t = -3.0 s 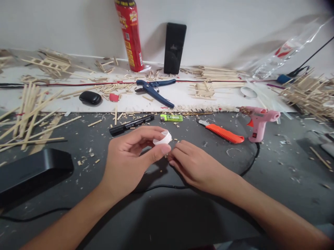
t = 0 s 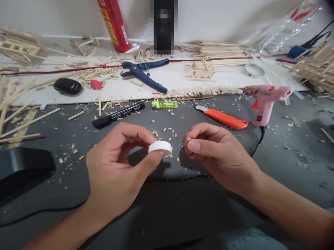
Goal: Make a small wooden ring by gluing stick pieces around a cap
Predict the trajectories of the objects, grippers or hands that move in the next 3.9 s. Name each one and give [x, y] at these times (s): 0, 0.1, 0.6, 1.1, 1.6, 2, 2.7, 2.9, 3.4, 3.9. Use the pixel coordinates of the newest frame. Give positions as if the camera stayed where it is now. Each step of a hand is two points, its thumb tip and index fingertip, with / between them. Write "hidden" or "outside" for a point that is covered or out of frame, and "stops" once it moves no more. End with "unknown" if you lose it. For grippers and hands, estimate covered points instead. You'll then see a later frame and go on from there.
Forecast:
white plastic bottle cap: [160, 148] [161, 147] [167, 152] [168, 153] [164, 151] [165, 155] [167, 160] stops
small wooden stick piece: [188, 140] [188, 141] [182, 149] [180, 150] [176, 147] [177, 149] [179, 155] [179, 156] stops
left hand: [163, 143]/[153, 144] [164, 142]/[153, 141] [170, 146]/[158, 145] [169, 148]/[158, 147] [170, 146]/[162, 141] [170, 150]/[161, 149] [170, 160]/[163, 161] [173, 161]/[164, 161] [173, 162]/[164, 163] [172, 159]/[164, 164]
right hand: [182, 145]/[190, 140] [183, 149]/[192, 143] [179, 159]/[190, 150] [177, 160]/[188, 150] [179, 156]/[184, 144] [171, 163]/[181, 151] [180, 156]/[182, 155] [180, 158]/[182, 160] [179, 161]/[181, 161] [176, 162]/[178, 161]

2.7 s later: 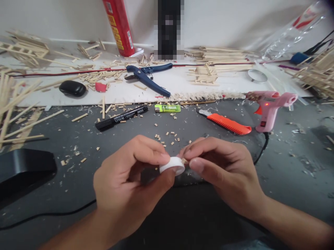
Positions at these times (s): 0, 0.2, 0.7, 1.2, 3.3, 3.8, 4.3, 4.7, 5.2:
white plastic bottle cap: [172, 166] [173, 167] [174, 168] [174, 167] [153, 183] [157, 160] [166, 158] [167, 159] [168, 162]
pink hot glue gun: [270, 106] [270, 106] [270, 106] [270, 106] [274, 106] [333, 113] [242, 163] [229, 170] [229, 169]
small wooden stick piece: [184, 161] [185, 163] [185, 164] [184, 164] [153, 165] [155, 148] [163, 149] [164, 151] [166, 153]
left hand: [174, 166]/[168, 168] [177, 167]/[169, 167] [178, 168]/[170, 169] [177, 165]/[169, 171] [147, 168]/[155, 157] [161, 153]/[158, 136] [168, 152]/[160, 148] [170, 154]/[165, 149] [172, 157]/[166, 151]
right hand: [185, 162]/[187, 161] [186, 165]/[188, 166] [184, 167]/[186, 167] [181, 168]/[183, 167] [253, 113]/[257, 119] [275, 119]/[275, 120] [214, 174]/[206, 177] [206, 179]/[219, 188] [208, 183]/[197, 177]

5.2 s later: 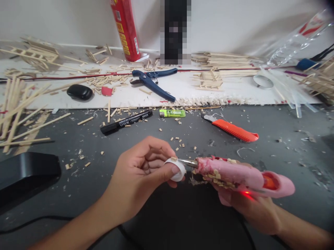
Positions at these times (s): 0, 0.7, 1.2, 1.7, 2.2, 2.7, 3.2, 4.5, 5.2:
white plastic bottle cap: [175, 169] [172, 165] [162, 156] [154, 143] [144, 137] [149, 150] [166, 166] [171, 175] [172, 177]
pink hot glue gun: [239, 179] [239, 169] [284, 113] [277, 113] [280, 115] stops
small wooden stick piece: [173, 160] [169, 155] [159, 146] [150, 136] [140, 125] [146, 136] [167, 157] hidden hidden
small wooden stick piece: hidden hidden hidden hidden hidden hidden [192, 156] [178, 166] [176, 169]
left hand: [179, 164]/[173, 158] [174, 161]/[168, 156] [163, 149]/[156, 147] [154, 139]/[148, 135] [147, 133]/[138, 125] [153, 141]/[143, 133] [162, 157]/[166, 154] [166, 166]/[174, 171] [167, 167]/[173, 171]
right hand: [216, 192]/[204, 186] [213, 177]/[219, 184] [257, 118]/[257, 109] [296, 99]/[304, 98] [174, 137]/[171, 140] [175, 142]/[174, 144] [184, 169]/[200, 155] [174, 176]/[180, 168] [171, 182]/[181, 172]

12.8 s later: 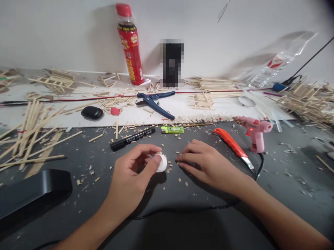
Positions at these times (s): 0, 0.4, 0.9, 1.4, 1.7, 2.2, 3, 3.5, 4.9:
white plastic bottle cap: [161, 163] [165, 170] [170, 181] [174, 185] [174, 184] [176, 186] [172, 180] stops
small wooden stick piece: hidden hidden [186, 173] [184, 176] [182, 177] [182, 179] [180, 176] [179, 174] [178, 172]
left hand: [160, 155]/[159, 154] [162, 162]/[164, 159] [164, 171]/[171, 170] [171, 176]/[177, 177] [171, 175]/[177, 177] [169, 176]/[181, 179] [174, 173]/[176, 175] [174, 173]/[177, 176] [175, 172]/[175, 173]
right hand: [182, 163]/[176, 163] [181, 164]/[180, 168] [183, 182]/[190, 174] [181, 191]/[187, 177] [180, 190]/[184, 179] [182, 193]/[184, 178] [176, 178]/[182, 176] [176, 180]/[181, 179] [174, 187]/[179, 182]

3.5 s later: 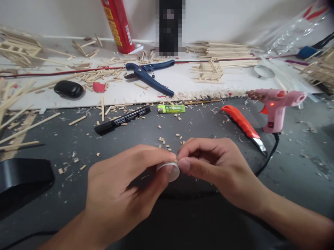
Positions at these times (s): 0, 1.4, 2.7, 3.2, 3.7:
white plastic bottle cap: [170, 171] [168, 168] [157, 151] [152, 154] [160, 156]
pink hot glue gun: [277, 106] [277, 106] [277, 106] [287, 100] [291, 108]
left hand: [170, 160]/[175, 164] [171, 159]/[172, 160] [157, 143]/[152, 136] [153, 143]/[149, 138] [158, 146]/[155, 135]
right hand: [172, 169]/[179, 168] [171, 178]/[176, 171] [270, 110]/[273, 112] [268, 96]/[264, 95] [259, 104]/[253, 114]

